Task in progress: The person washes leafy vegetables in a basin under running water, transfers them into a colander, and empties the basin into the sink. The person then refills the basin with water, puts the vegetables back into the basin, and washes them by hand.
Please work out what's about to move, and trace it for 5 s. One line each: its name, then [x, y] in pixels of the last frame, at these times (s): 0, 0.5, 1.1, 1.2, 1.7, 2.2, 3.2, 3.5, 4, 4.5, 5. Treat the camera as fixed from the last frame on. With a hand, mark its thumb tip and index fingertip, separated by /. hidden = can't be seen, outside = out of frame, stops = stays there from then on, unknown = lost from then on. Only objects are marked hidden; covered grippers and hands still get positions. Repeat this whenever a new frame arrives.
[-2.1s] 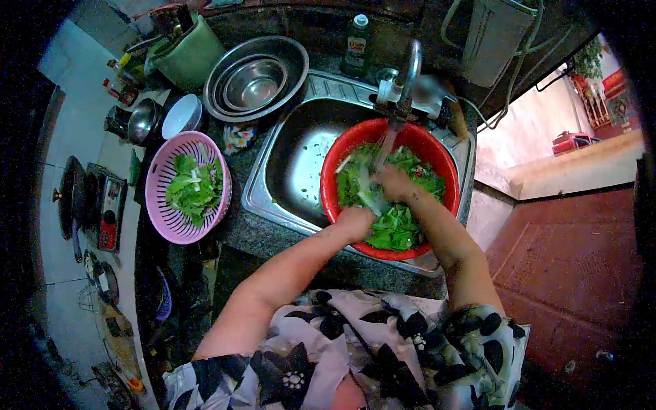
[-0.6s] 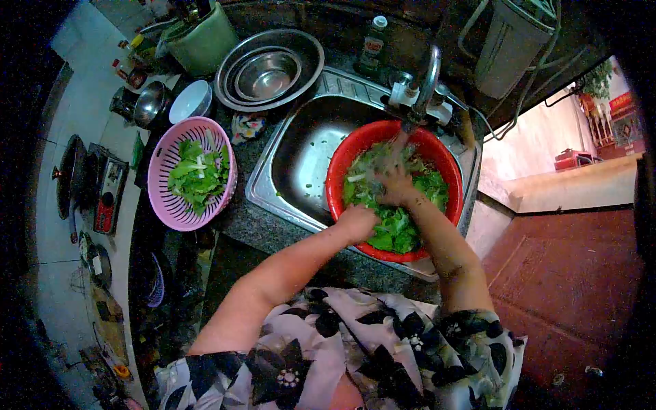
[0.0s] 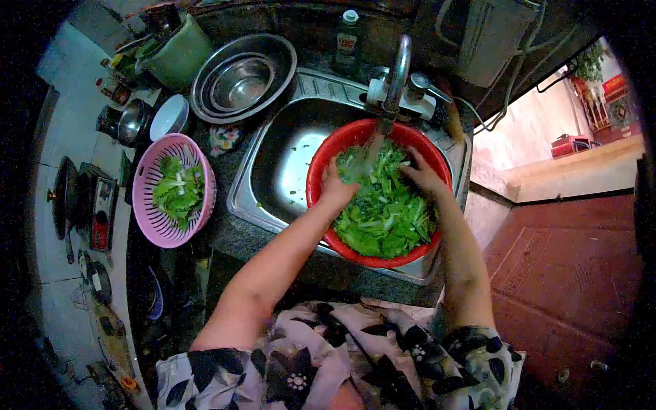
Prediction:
leafy green vegetables: [381, 205] [381, 204] [379, 209] [379, 206] [380, 221] [386, 230] [294, 244] [294, 244] [381, 209] [389, 197] [380, 202]
handful of leafy greens: hidden hidden hidden hidden [373, 163] [437, 143] [171, 193] stops
left hand: [356, 185]/[338, 159] [361, 180]/[358, 157] [348, 191]/[353, 186] [347, 187]/[351, 166] [382, 192]/[375, 161] [392, 171]/[395, 152] [295, 210]/[305, 198] [329, 202]/[332, 192] [376, 198]/[371, 186] [360, 171]/[349, 152] [352, 222]/[357, 207]
right hand: [401, 167]/[408, 147] [397, 170]/[402, 153] [389, 192]/[372, 173] [396, 184]/[378, 164] [377, 178]/[382, 158] [429, 160]/[449, 133] [140, 198]/[139, 175] [253, 141]/[258, 130] [382, 195]/[399, 172] [404, 158]/[406, 140] [385, 211]/[376, 188]

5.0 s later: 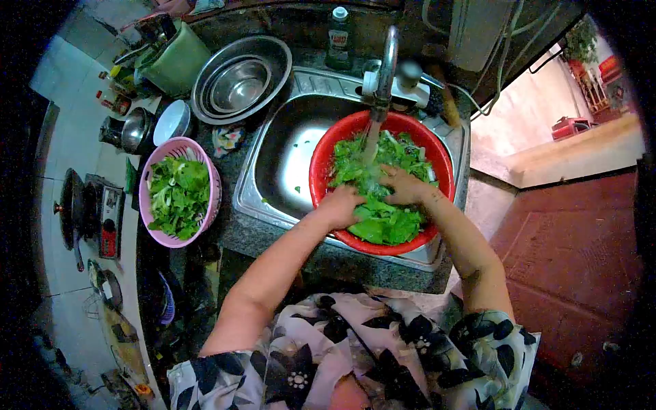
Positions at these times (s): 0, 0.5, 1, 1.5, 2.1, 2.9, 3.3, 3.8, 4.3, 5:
left hand: [356, 212]/[360, 198] [361, 188]/[359, 166] [358, 188]/[345, 161] [375, 161]/[365, 145] [347, 202]/[362, 190] [349, 204]/[356, 197] [371, 184]/[349, 162] [372, 164]/[372, 147] [362, 180]/[353, 153] [358, 160]/[357, 159]
right hand: [388, 200]/[378, 178] [419, 139]/[417, 133] [415, 114]/[427, 95] [375, 158]/[378, 146] [395, 197]/[378, 173] [396, 192]/[383, 178] [388, 172]/[408, 145] [385, 175]/[388, 141] [368, 178]/[372, 162] [398, 167]/[400, 161]

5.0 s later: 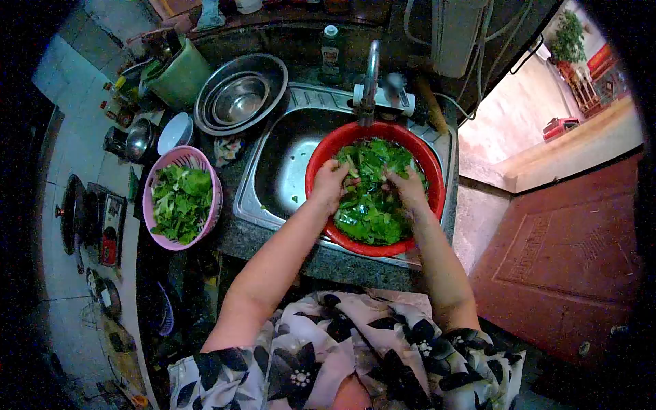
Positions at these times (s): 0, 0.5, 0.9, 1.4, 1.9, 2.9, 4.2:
leafy green vegetables: [375, 191] [372, 190] [380, 181] [375, 192] [378, 188] [378, 188] [367, 204]
left hand: [350, 165]/[349, 165] [361, 165]/[351, 159] [366, 145]/[367, 148] [355, 201]/[361, 176] [356, 148]/[351, 155] [360, 197]/[361, 181] [350, 174]/[353, 169]
right hand: [389, 172]/[390, 166] [368, 176]/[380, 165] [385, 159]/[385, 151] [381, 199]/[383, 178] [391, 171]/[401, 150] [394, 195]/[374, 182] [412, 166]/[422, 144]

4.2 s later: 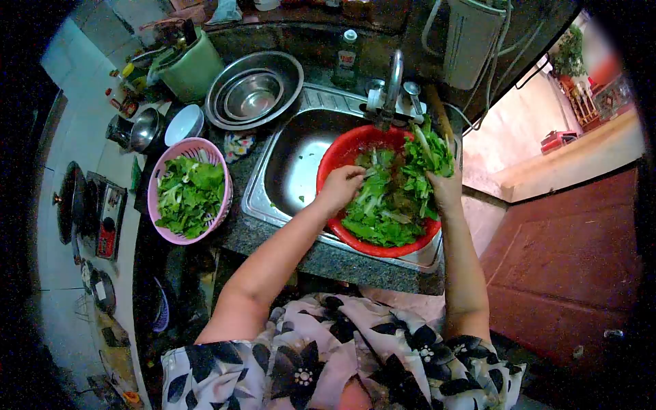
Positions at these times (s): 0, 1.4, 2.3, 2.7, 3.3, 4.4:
leafy green vegetables: [381, 205] [299, 208] [382, 198] [387, 188] [384, 186] [381, 186]
handful of leafy greens: [426, 162] [176, 193] [190, 188] stops
left hand: [363, 176]/[365, 171] [159, 212]/[150, 202] [359, 184]/[359, 181] [382, 160]/[383, 151] [372, 211]/[368, 193] [371, 182]/[362, 176]
right hand: [423, 171]/[433, 151] [186, 209]/[159, 183] [404, 186]/[414, 175] [395, 172]/[392, 153] [384, 224]/[374, 197] [377, 185]/[384, 176]

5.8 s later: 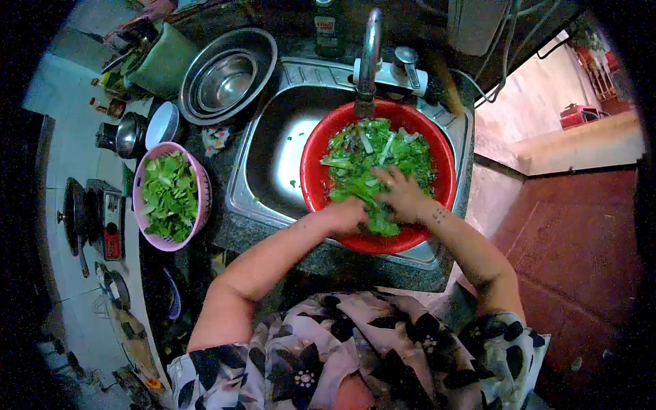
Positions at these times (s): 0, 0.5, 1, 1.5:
left hand: [350, 224]/[357, 222] [359, 215]/[368, 193] [351, 211]/[357, 209] [348, 185]/[351, 178]
right hand: [394, 203]/[378, 191] [374, 185]/[368, 154] [396, 195]/[378, 185] [395, 182]/[383, 176]

